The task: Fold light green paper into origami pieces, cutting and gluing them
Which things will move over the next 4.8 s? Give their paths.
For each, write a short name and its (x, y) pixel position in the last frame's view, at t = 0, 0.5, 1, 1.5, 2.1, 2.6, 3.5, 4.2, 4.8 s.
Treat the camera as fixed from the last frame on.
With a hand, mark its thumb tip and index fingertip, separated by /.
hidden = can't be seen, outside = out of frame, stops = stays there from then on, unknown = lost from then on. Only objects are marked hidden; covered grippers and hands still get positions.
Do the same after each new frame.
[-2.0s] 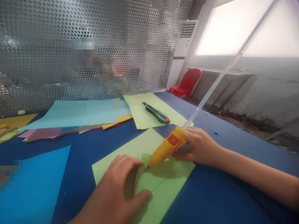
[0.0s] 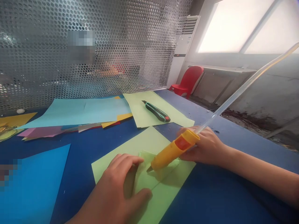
yellow hot glue gun: (178, 147) (179, 145) (181, 148) (186, 152) (189, 150) (186, 140) (183, 147) (177, 146) (174, 142)
right hand: (173, 145)/(173, 139) (174, 146)/(174, 138) (173, 147)/(174, 139) (178, 140)/(185, 146) (181, 141)/(185, 144) (180, 138)/(179, 131) (174, 144)/(173, 138) (171, 146)/(171, 140) (169, 145)/(169, 139)

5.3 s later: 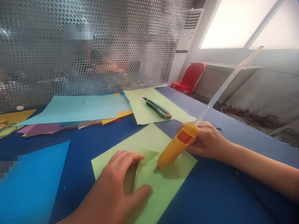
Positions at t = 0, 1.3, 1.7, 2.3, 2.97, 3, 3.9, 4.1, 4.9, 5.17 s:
yellow hot glue gun: (181, 141) (181, 132) (182, 131) (181, 134) (179, 137) (178, 136) (181, 136) (177, 136) (180, 139) (181, 142)
right hand: (174, 141)/(175, 137) (176, 136)/(174, 130) (176, 136)/(174, 130) (176, 136)/(177, 131) (175, 137)/(174, 130) (175, 137)/(173, 130) (176, 135)/(178, 135) (175, 135)/(175, 134) (173, 140)/(174, 134) (173, 142)/(174, 136)

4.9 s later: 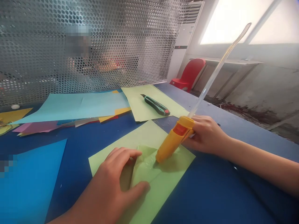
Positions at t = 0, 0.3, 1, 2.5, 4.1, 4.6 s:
yellow hot glue gun: (178, 135) (179, 137) (176, 138) (178, 124) (192, 97) (179, 103)
folded light green origami piece: (148, 166) (147, 166) (148, 166) (148, 166) (151, 170) (151, 172)
left hand: (144, 178)/(143, 160) (144, 178)/(143, 159) (144, 178)/(143, 160) (145, 178)/(144, 160) (137, 168)/(149, 163) (133, 164)/(150, 158)
right hand: (170, 136)/(172, 130) (171, 137)/(173, 132) (172, 135)/(171, 135) (172, 127)/(171, 121) (188, 102)/(191, 99) (181, 106)/(182, 103)

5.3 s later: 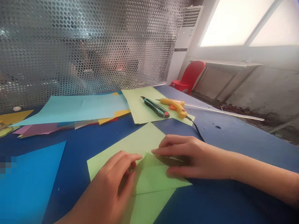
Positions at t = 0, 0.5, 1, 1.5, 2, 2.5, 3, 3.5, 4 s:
left hand: (135, 168)/(145, 159) (129, 170)/(147, 167) (140, 182)/(148, 176) (138, 181)/(148, 177) unknown
right hand: (165, 172)/(150, 154) (171, 175)/(156, 174) (170, 178)/(159, 179) (169, 178)/(159, 179) (171, 184)/(160, 183) (171, 174)/(159, 185) (164, 133)/(157, 128) (180, 113)/(180, 109) (180, 109)/(178, 104)

